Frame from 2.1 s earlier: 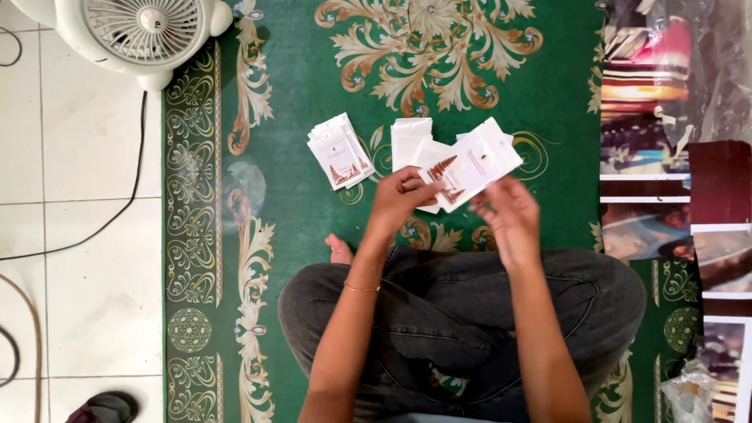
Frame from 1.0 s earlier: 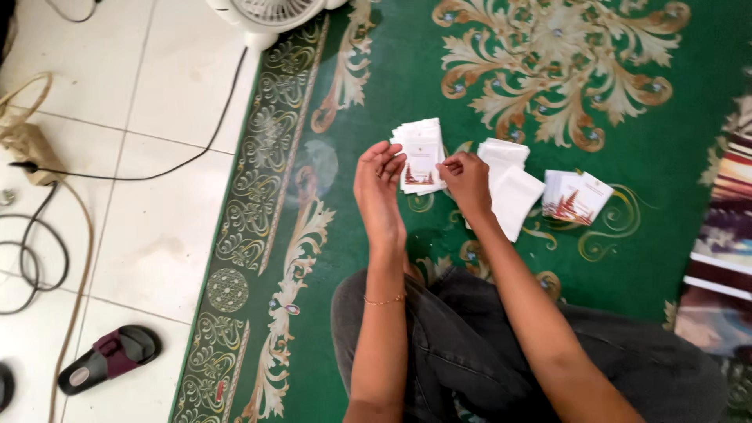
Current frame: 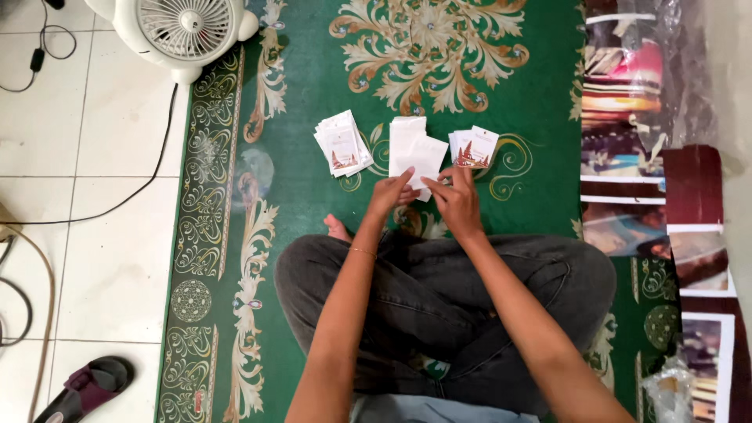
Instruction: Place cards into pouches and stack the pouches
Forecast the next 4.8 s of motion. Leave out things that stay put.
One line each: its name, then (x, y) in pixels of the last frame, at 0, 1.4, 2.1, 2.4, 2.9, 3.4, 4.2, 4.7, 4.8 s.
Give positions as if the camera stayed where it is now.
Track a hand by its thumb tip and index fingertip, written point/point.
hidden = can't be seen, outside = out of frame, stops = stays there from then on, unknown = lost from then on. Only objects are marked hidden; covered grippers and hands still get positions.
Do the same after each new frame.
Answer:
white plastic pouch: (424, 165) (432, 193) (431, 195) (426, 197) (430, 205) (436, 207) (436, 208) (432, 192) (433, 191)
left hand: (413, 169)/(412, 182) (431, 198)/(431, 193) (434, 202)/(431, 194) (430, 197)/(426, 194) (442, 225)/(439, 179) (443, 229)/(442, 188) (448, 226)/(441, 189) (446, 209)/(428, 172) (446, 206)/(428, 171)
right hand: (431, 185)/(425, 178) (434, 201)/(437, 197) (440, 200)/(445, 203) (433, 200)/(428, 193) (436, 206)/(435, 196) (442, 211)/(440, 200) (441, 212)/(437, 197) (506, 157)/(512, 155) (499, 148)/(513, 150)

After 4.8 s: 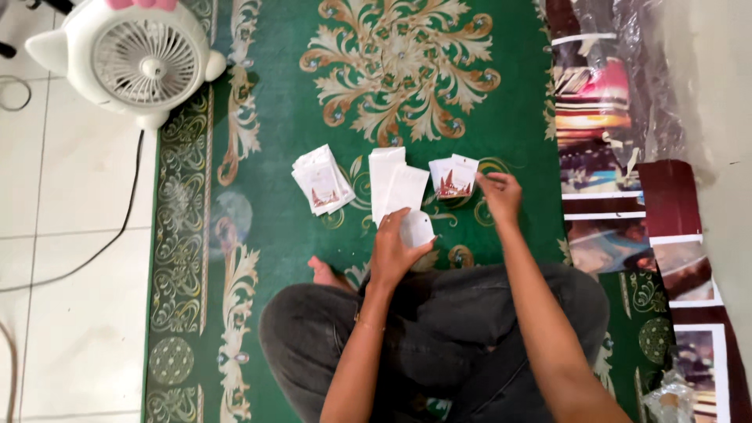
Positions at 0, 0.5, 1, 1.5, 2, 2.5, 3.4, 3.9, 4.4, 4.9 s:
white plastic pouch: (416, 229) (412, 226) (417, 230) (417, 234) (418, 235) (419, 237) (418, 241) (416, 243) (417, 249) (422, 242)
card with red temple print: (458, 176) (469, 174) (450, 220) (448, 234) (450, 235) (451, 239) (446, 239) (446, 244) (448, 252) (451, 244)
left hand: (431, 243)/(409, 208) (430, 237)/(404, 205) (429, 250)/(411, 210) (434, 254)/(419, 215) (431, 257)/(422, 218) (431, 259)/(423, 220) (441, 270)/(429, 219) (441, 275)/(430, 220) (441, 277)/(438, 229) (444, 271)/(429, 216)
right hand: (478, 173)/(492, 174) (475, 175)/(485, 174) (452, 222)/(458, 197) (455, 231)/(452, 211) (458, 235)/(451, 214) (458, 237)/(453, 218) (453, 240)/(447, 220) (451, 242)/(445, 218) (448, 247)/(440, 234) (445, 234)/(446, 222)

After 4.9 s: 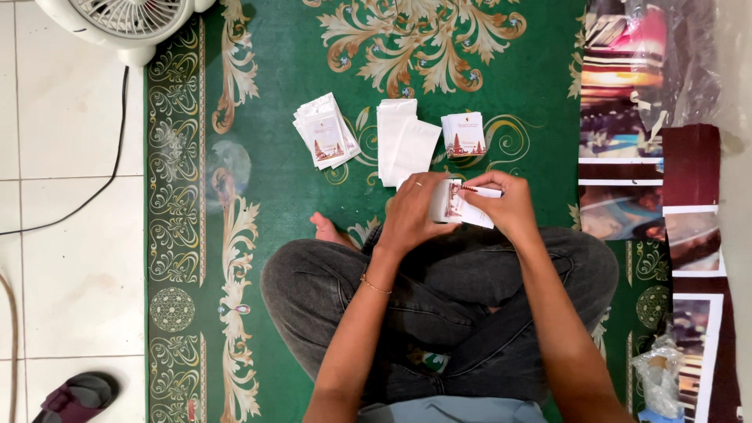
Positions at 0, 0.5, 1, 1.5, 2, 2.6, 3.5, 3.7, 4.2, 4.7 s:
white plastic pouch: (438, 202) (435, 206) (445, 184) (398, 178) (399, 176) (405, 169) (404, 169) (408, 169) (447, 150) (453, 158)
card with red temple print: (471, 206) (472, 215) (477, 206) (433, 218) (434, 218) (433, 209) (432, 210) (437, 208) (458, 196) (464, 202)
left hand: (460, 234)/(448, 175) (455, 240)/(456, 186) (465, 237)/(448, 169) (371, 178)/(428, 158) (371, 179)/(434, 162) (373, 178)/(442, 166) (368, 173)/(434, 155) (367, 174)/(426, 158) (431, 183)/(432, 174) (442, 187)/(441, 176)
right hand: (462, 195)/(464, 183) (465, 206)/(466, 196) (472, 194)/(476, 186) (435, 205)/(443, 200) (438, 206)/(452, 198) (437, 215)/(441, 213) (435, 214)/(439, 213) (441, 212)/(445, 212) (456, 201)/(460, 200) (452, 196)/(456, 199)

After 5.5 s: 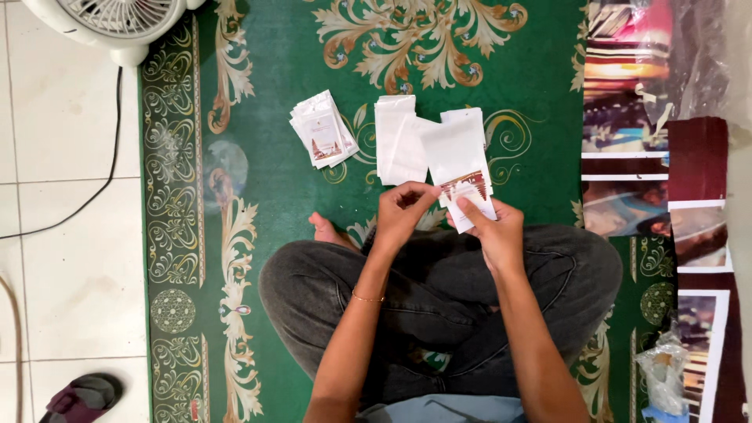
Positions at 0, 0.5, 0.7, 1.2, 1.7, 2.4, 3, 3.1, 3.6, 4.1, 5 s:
white plastic pouch: (455, 160) (440, 146) (436, 155) (388, 175) (399, 181) (428, 186) (445, 192) (446, 192) (436, 185) (446, 167) (321, 133)
card with red temple print: (469, 201) (458, 190) (461, 189) (419, 209) (422, 204) (437, 194) (441, 186) (442, 186) (426, 178) (435, 171) (322, 139)
left hand: (442, 191)/(439, 189) (430, 184)/(429, 184) (431, 190)/(431, 190) (368, 180)/(422, 157) (374, 184)/(437, 172) (397, 177)/(411, 174) (416, 181)/(425, 178) (420, 183)/(429, 177) (407, 174)/(407, 166) (416, 184)/(412, 182) (290, 181)/(293, 175)
right hand: (455, 196)/(460, 201) (461, 202)/(467, 195) (468, 201)/(473, 197) (431, 223)/(434, 216) (433, 216)/(440, 210) (445, 204)/(449, 195) (444, 197)/(455, 186) (444, 197)/(456, 185) (464, 204)/(464, 192) (456, 186)/(455, 184) (340, 127)/(346, 115)

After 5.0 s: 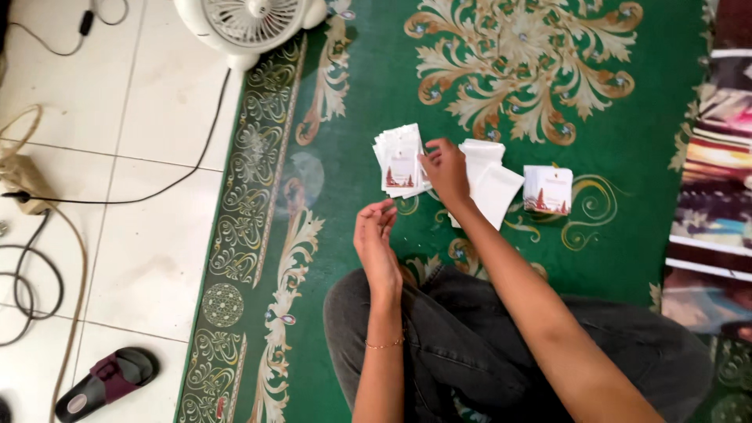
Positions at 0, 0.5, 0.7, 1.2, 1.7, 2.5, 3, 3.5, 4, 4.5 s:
white plastic pouch: (495, 195) (489, 198) (489, 199) (489, 199) (520, 250) (528, 240) (508, 234) (502, 242) (521, 245) (496, 236)
left hand: (378, 211)/(382, 206) (399, 209)/(407, 206) (408, 209)/(417, 206) (410, 208)/(418, 203) (527, 272)/(527, 239) (520, 260)/(524, 246) (513, 251)/(509, 253) (507, 252)/(501, 255) (489, 239)/(488, 250) (492, 213)/(496, 202)
right hand: (422, 161)/(430, 151) (479, 237)/(486, 213) (476, 237)/(482, 216) (486, 229)/(482, 218) (527, 246)/(519, 246) (510, 255)/(514, 247) (511, 255)/(514, 257) (522, 257)/(534, 256) (521, 250)/(525, 238) (510, 258)/(520, 238)

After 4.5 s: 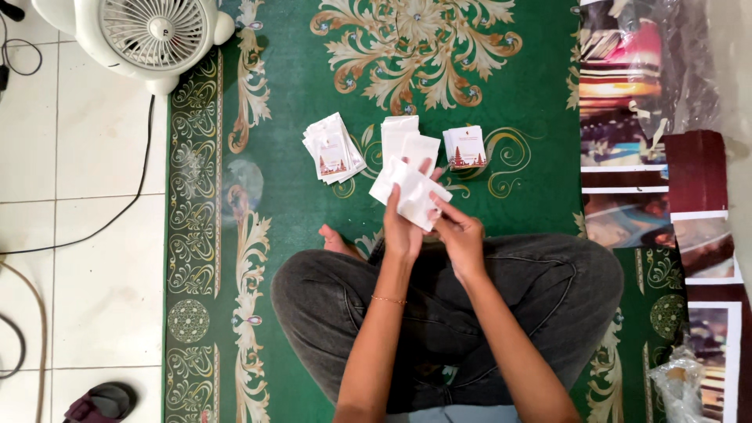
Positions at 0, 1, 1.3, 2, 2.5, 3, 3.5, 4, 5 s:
white plastic pouch: (410, 194) (409, 198) (403, 199) (382, 173) (382, 175) (382, 176) (392, 172) (402, 176) (389, 174)
card with red temple print: (466, 147) (466, 147) (466, 147) (464, 149) (469, 151) (472, 152) (471, 159) (459, 180) (466, 186)
left hand: (396, 172)/(407, 165) (363, 199)/(425, 170) (375, 186)/(425, 178) (356, 152)/(393, 151) (361, 156)/(394, 152) (359, 157)/(392, 152) (372, 156)/(407, 152) (396, 159)/(433, 163) (385, 153)/(418, 155)
right hand: (430, 213)/(437, 193) (422, 223)/(429, 202) (416, 221)/(424, 201) (468, 147)/(488, 134) (480, 140)/(486, 138) (485, 142)/(491, 137) (479, 171)/(489, 141) (454, 196)/(459, 158) (453, 210)/(460, 184)

